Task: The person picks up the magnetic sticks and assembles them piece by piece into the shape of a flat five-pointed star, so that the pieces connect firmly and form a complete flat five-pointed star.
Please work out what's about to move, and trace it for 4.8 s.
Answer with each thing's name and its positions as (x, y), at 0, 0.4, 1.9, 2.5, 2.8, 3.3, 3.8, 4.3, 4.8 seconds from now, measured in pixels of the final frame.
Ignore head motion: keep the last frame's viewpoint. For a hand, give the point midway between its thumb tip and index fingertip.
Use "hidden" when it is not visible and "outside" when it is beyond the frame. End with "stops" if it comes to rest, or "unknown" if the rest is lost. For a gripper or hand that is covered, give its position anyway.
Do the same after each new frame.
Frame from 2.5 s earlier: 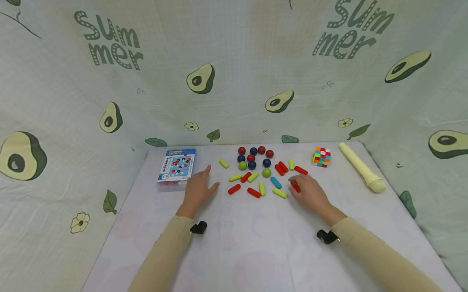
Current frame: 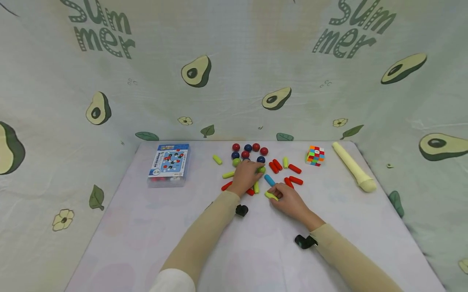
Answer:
lime green magnetic ball: (261, 170) (260, 169) (257, 196) (258, 195) (258, 193) (261, 194) stops
left hand: (265, 170) (264, 170) (261, 199) (262, 198) (261, 196) (263, 197) (264, 195) (259, 196) (254, 193)

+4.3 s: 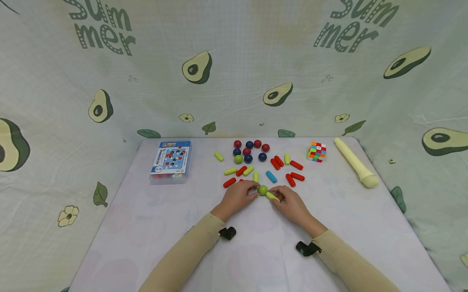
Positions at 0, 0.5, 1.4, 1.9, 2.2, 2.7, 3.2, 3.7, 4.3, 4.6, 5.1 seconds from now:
lime green magnetic stick: (256, 177) (256, 177) (255, 180) (255, 183) (254, 182) (251, 181) (250, 188) (252, 191) stops
left hand: (261, 192) (255, 190) (258, 179) (256, 184) (255, 183) (255, 183) (254, 191) stops

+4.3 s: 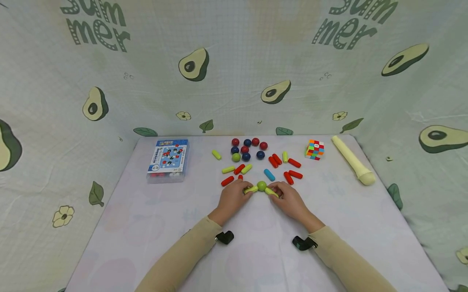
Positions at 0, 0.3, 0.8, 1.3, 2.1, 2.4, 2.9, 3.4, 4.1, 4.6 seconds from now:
left hand: (254, 192) (253, 193) (254, 193) (254, 194) (253, 194) (253, 195) (250, 188) (236, 164) (238, 157) (236, 158)
right hand: (271, 194) (269, 193) (269, 193) (269, 192) (261, 185) stops

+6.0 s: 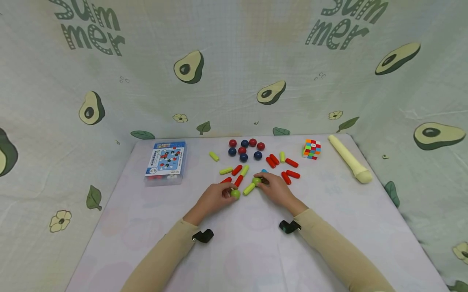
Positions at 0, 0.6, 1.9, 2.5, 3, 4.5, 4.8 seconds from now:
left hand: (238, 197) (242, 197) (250, 188) (258, 183) unknown
right hand: (257, 182) (257, 182) (262, 190) (265, 191) (264, 189) (261, 155) (259, 157)

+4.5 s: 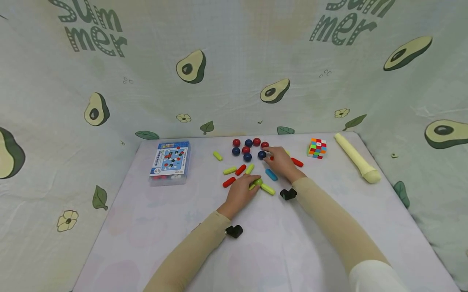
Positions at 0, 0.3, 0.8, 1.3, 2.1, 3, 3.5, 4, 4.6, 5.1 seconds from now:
dark blue magnetic ball: (262, 155) (263, 156) (263, 159) (265, 163) (277, 179) (278, 196) stops
left hand: (262, 184) (262, 183) (262, 183) (263, 183) (262, 183) (262, 183) (260, 182) (248, 176) stops
right hand: (265, 155) (263, 156) (263, 159) (265, 164) (279, 181) (280, 200) stops

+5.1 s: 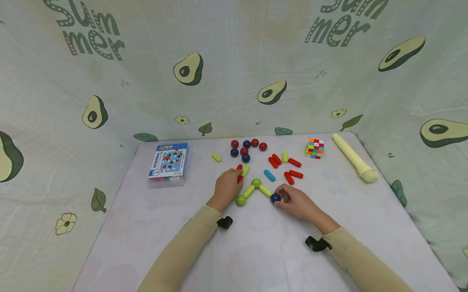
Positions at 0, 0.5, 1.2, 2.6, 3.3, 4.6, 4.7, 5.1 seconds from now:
red magnetic stick: (240, 178) (241, 178) (239, 179) (238, 181) (238, 181) (237, 183) (237, 183) (234, 187)
left hand: (244, 178) (245, 178) (243, 178) (247, 201) (248, 198) (237, 187) (237, 187) (234, 193)

